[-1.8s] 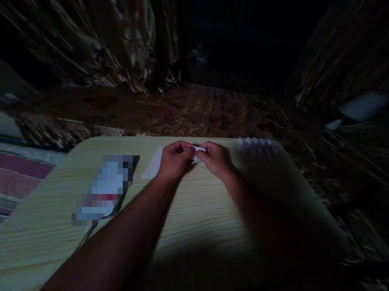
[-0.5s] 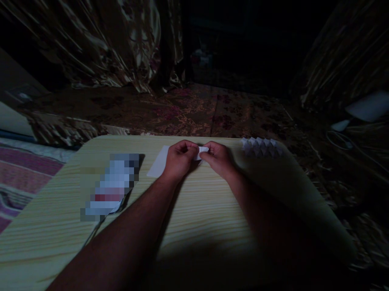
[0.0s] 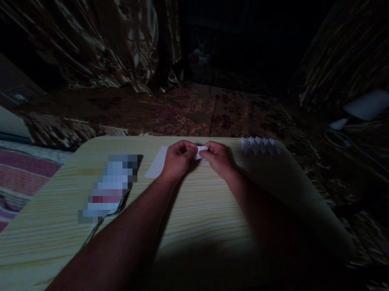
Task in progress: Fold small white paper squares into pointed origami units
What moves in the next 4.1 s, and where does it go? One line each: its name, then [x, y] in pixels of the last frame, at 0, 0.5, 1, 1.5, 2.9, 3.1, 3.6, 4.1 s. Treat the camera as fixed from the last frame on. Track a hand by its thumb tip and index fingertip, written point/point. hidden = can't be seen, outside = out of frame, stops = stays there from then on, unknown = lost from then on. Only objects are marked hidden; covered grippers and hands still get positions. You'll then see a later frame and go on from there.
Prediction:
folded white paper piece: [201, 151] [202, 151] [202, 155] [199, 148] [198, 143] [197, 144] stops

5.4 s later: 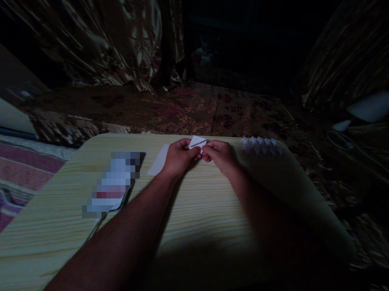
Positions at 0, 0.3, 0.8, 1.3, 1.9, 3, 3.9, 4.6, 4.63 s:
left hand: [203, 148]/[199, 146] [204, 151]/[199, 146] [203, 151]/[199, 146] [204, 151]/[198, 145] [205, 154]/[200, 144] stops

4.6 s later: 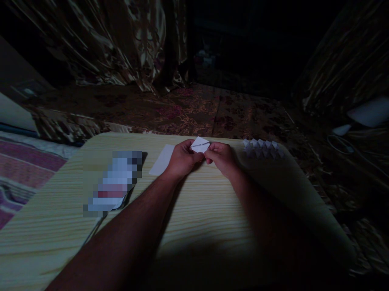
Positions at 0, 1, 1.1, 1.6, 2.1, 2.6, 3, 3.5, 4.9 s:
left hand: [206, 156]/[203, 146] [206, 158]/[205, 149] [206, 158]/[205, 149] [206, 155]/[204, 147] [203, 152]/[202, 146] [196, 144]/[196, 145] [199, 148]/[198, 148] [198, 147]/[193, 145] [204, 152]/[202, 151]
right hand: [206, 154]/[207, 155] [206, 155]/[208, 155] [206, 154]/[208, 155] [206, 151]/[208, 154] [207, 150]/[208, 154] [205, 154]/[207, 156] [208, 147]/[209, 150] stops

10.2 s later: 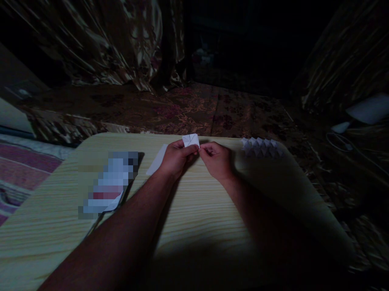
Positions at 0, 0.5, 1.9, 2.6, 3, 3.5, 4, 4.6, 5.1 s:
folded white paper piece: [191, 141] [191, 141] [197, 145] stops
left hand: [198, 148]/[195, 149] [198, 149]/[196, 150] [202, 153]/[201, 154] [204, 153]/[200, 156] [206, 155]/[204, 156] [204, 155]/[201, 156] [205, 156]/[205, 154] stops
right hand: [201, 149]/[199, 149] [200, 149]/[199, 150] [204, 149]/[205, 152] [204, 146]/[206, 150] [203, 149]/[204, 150] [203, 152]/[206, 152] stops

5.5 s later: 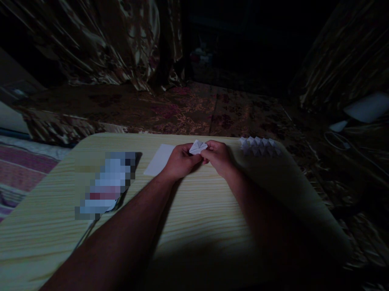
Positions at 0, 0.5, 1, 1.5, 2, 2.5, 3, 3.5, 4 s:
left hand: [204, 157]/[206, 155] [205, 158]/[205, 155] [204, 159]/[205, 157] [201, 155]/[202, 153] [204, 156]/[202, 156] [199, 150]/[196, 150] [200, 149]/[198, 149] [195, 146]/[195, 146] [195, 145]/[195, 143]
right hand: [202, 153]/[202, 152] [202, 154]/[201, 152] [200, 151]/[201, 153] [201, 152]/[202, 152] [201, 149]/[203, 149] [200, 148]/[201, 147] [200, 149]/[203, 148] [206, 144]/[203, 144] [205, 147]/[202, 144]

